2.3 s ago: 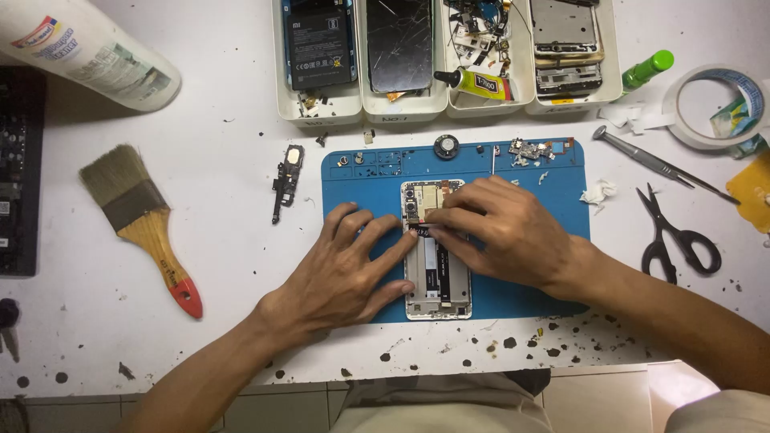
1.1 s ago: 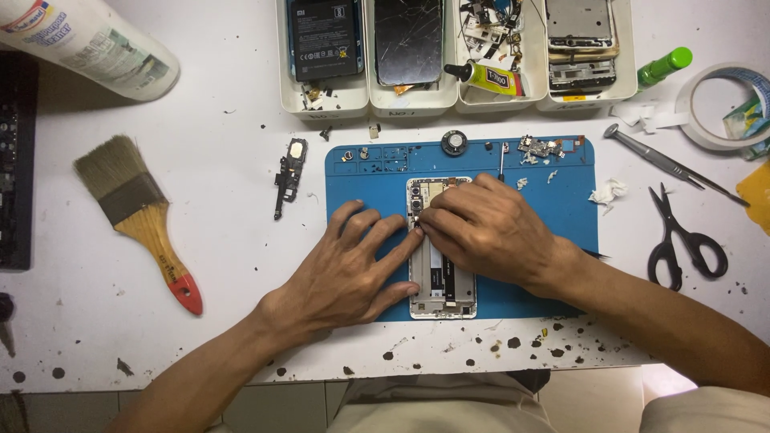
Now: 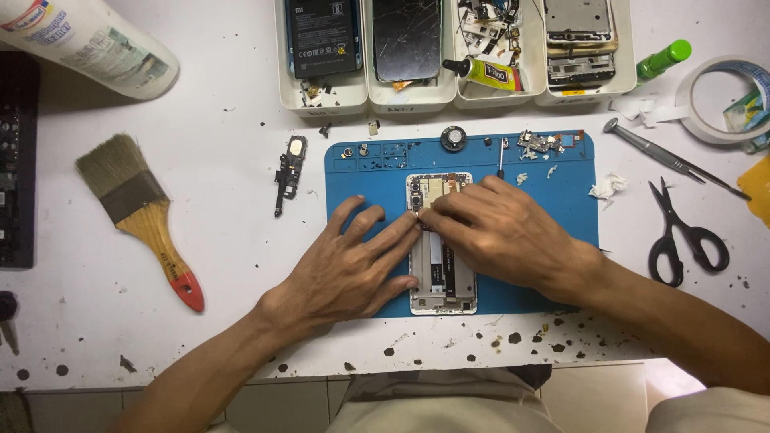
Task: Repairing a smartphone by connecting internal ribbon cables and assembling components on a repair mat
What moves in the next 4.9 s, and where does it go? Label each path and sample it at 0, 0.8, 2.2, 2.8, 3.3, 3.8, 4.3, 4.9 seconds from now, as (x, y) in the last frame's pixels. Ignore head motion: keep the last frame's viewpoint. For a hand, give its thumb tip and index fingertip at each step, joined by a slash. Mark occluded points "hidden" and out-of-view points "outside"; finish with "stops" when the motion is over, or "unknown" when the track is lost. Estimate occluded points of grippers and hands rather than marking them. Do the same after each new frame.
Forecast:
left hand: (420, 282)/(419, 226) (419, 280)/(419, 224) (418, 279)/(415, 228) (418, 277)/(413, 231) (420, 281)/(420, 238) (423, 286)/(426, 233) (427, 292)/(433, 241) (436, 290)/(437, 224)
right hand: (442, 222)/(425, 214) (439, 219)/(425, 212) (436, 237)/(432, 226) (447, 245)/(442, 238) (454, 255)/(446, 236) (453, 284)/(444, 236) (450, 304)/(440, 255) (450, 327)/(445, 277)

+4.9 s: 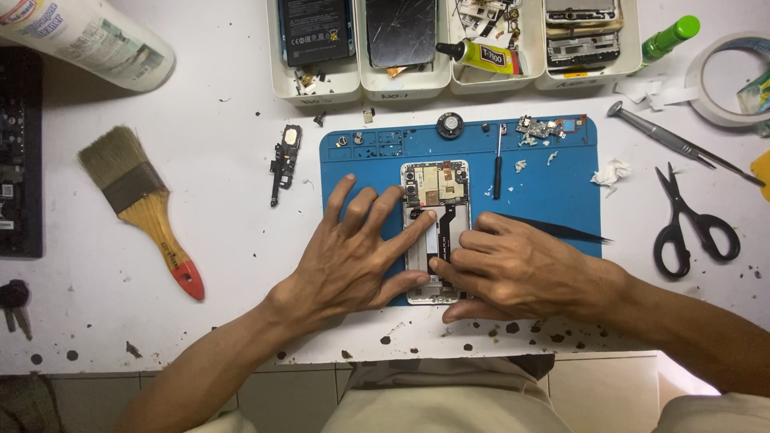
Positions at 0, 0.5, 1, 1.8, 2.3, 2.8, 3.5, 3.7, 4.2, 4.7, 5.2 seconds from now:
left hand: (430, 279)/(431, 213) (429, 281)/(433, 215) (408, 245)/(419, 234) (420, 266)/(418, 216) stops
right hand: (444, 316)/(440, 267) (443, 313)/(439, 266) (443, 288)/(438, 266) (442, 258)/(431, 220) (439, 304)/(437, 245) (443, 333)/(435, 283) (444, 296)/(430, 257) (444, 288)/(429, 248) (451, 306)/(426, 268) (452, 279)/(430, 230) (458, 238)/(435, 205)

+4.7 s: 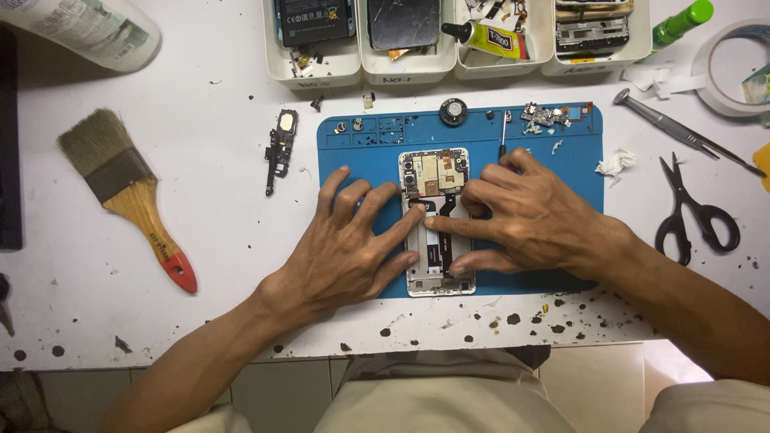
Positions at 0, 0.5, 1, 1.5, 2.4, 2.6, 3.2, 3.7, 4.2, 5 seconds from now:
left hand: (419, 256)/(418, 207) (422, 259)/(419, 207) (357, 204)/(345, 199) (342, 181)/(352, 167) (357, 199)/(369, 197) (363, 192)/(359, 195) (412, 259)/(407, 216) (413, 264)/(408, 207) stops
right hand: (454, 270)/(432, 220) (460, 228)/(437, 195) (515, 171)/(498, 155) (489, 175)/(504, 163) (499, 150)/(511, 135) (540, 119)/(558, 115) (443, 192)/(437, 184) (426, 196)/(420, 185) (415, 195)/(415, 188) (413, 194)/(417, 192)

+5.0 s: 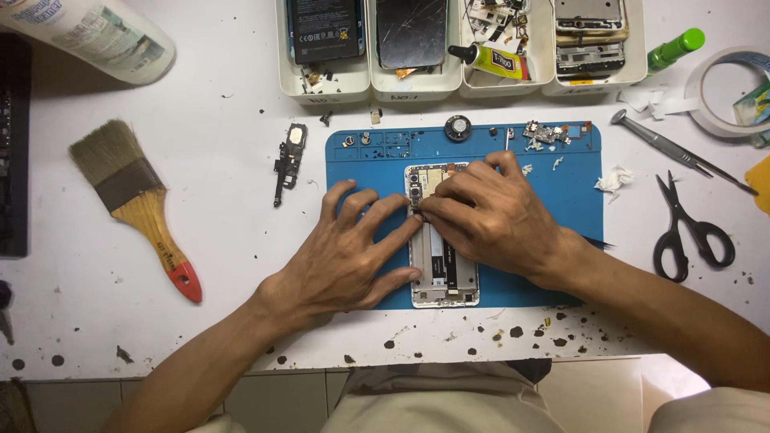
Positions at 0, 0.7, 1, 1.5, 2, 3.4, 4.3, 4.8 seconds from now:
left hand: (422, 273)/(415, 218) (420, 275)/(416, 219) (421, 276)/(417, 218) (421, 281)/(417, 218) (422, 278)/(415, 218) (417, 259)/(412, 207) stops
right hand: (421, 208)/(425, 206) (420, 206)/(420, 199) (425, 203)/(421, 201) (428, 202)/(428, 204) (430, 200)/(424, 201) (442, 213)/(427, 204) (444, 212)/(430, 204) (451, 227)/(429, 215)

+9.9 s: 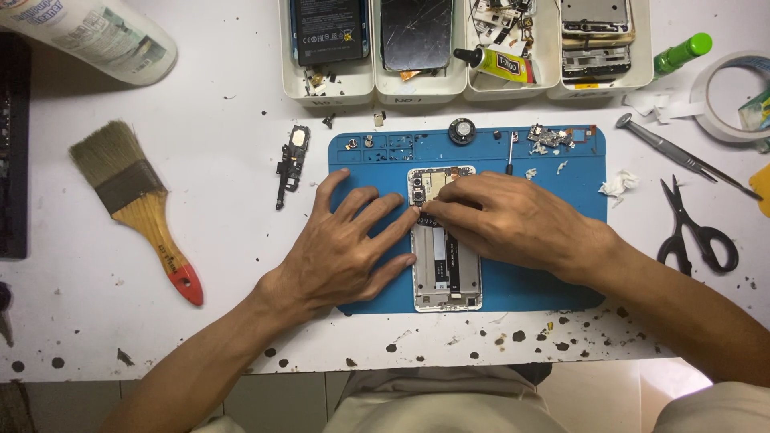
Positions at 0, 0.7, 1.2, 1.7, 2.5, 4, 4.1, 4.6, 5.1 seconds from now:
black tweezers: hidden hidden (553, 236) (528, 227) (472, 174) (462, 199) (469, 187) (473, 186) (476, 182)
right hand: (440, 220)/(424, 205) (464, 224)/(438, 193) (567, 250)/(562, 224) (535, 251)/(518, 199) (445, 199)/(433, 184) (434, 216)/(429, 198) (439, 206)/(432, 189) (443, 205)/(441, 187) (443, 200)/(442, 187)

